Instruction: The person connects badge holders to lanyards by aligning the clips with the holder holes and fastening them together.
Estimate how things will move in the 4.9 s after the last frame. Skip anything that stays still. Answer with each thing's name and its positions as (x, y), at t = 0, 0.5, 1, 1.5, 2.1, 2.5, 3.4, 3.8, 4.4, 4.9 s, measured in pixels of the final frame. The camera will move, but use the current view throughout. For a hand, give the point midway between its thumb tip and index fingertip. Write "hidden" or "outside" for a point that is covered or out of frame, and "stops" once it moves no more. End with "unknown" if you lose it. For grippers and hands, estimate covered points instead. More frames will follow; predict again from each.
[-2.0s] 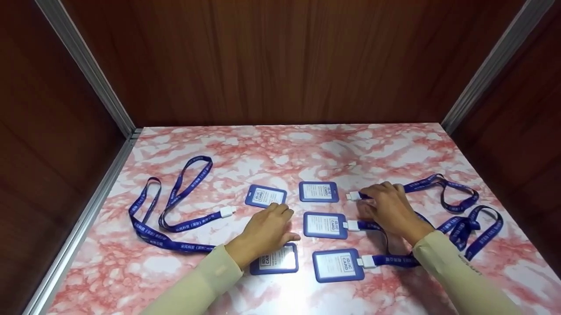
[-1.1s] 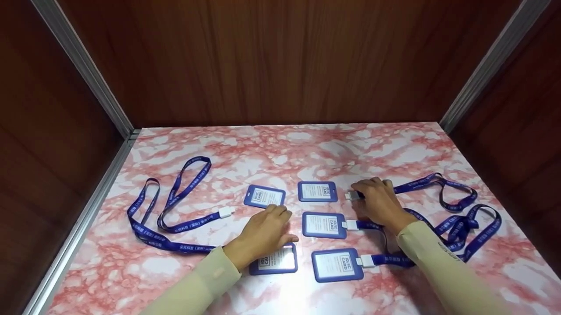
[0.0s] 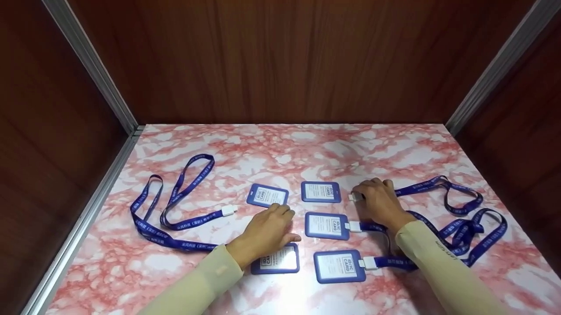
left hand: (302, 223) (305, 220) (308, 216) (311, 209) (318, 199) (321, 193) stops

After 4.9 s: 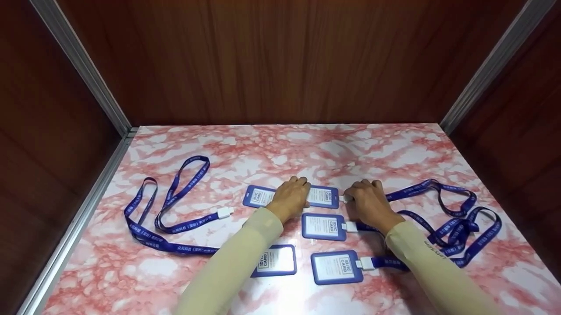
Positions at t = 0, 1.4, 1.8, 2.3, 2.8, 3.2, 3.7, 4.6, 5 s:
left hand: (314, 193) (313, 194) (313, 194) (313, 194) (314, 193) (315, 190) (313, 187) (294, 197) (284, 204)

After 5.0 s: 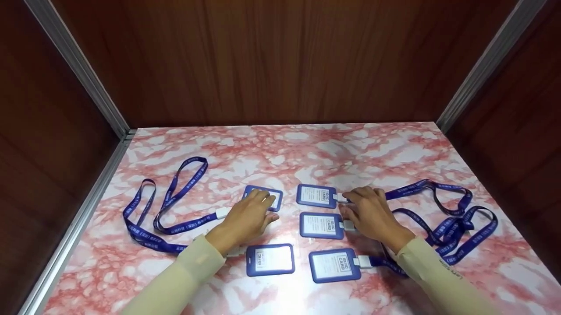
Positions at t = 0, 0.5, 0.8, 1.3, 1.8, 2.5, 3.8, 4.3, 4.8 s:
left hand: (281, 203) (273, 211) (268, 216) (262, 224) (255, 227) (244, 235) (241, 249) stops
right hand: (346, 199) (342, 203) (339, 206) (336, 209) (330, 215) (323, 219) (311, 229) (310, 231) (306, 233)

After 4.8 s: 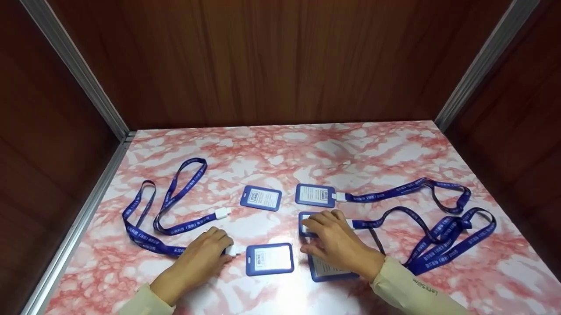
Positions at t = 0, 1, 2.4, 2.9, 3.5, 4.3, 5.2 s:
left hand: (237, 250) (236, 256) (237, 260) (237, 260) (239, 261) (242, 261) (244, 260)
right hand: (305, 233) (294, 240) (279, 257) stops

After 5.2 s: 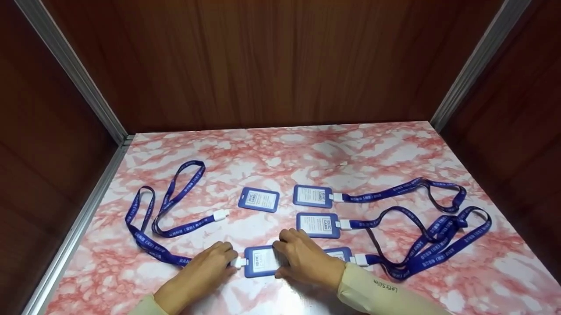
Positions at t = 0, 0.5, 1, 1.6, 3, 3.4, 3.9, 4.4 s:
left hand: (242, 261) (244, 261) (244, 262) (245, 261) (244, 258) (241, 257) (237, 258) (233, 254)
right hand: (280, 260) (279, 260) (278, 260) (279, 260) (277, 251) (278, 249) (277, 243) (275, 237)

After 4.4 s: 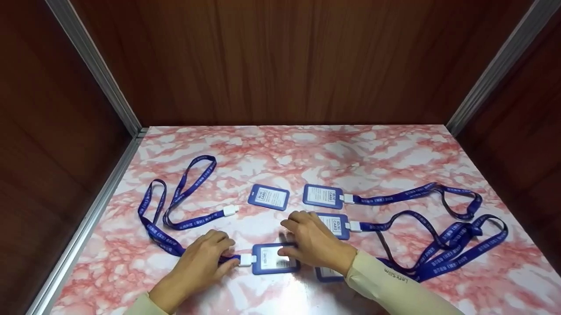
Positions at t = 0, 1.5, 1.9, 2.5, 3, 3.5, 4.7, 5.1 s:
left hand: (241, 250) (232, 212) (233, 209) (234, 213) (235, 212) (233, 211) (236, 216) (237, 218)
right hand: (284, 236) (283, 240) (282, 241) (283, 241) (284, 241) (283, 241) (284, 228) (284, 222)

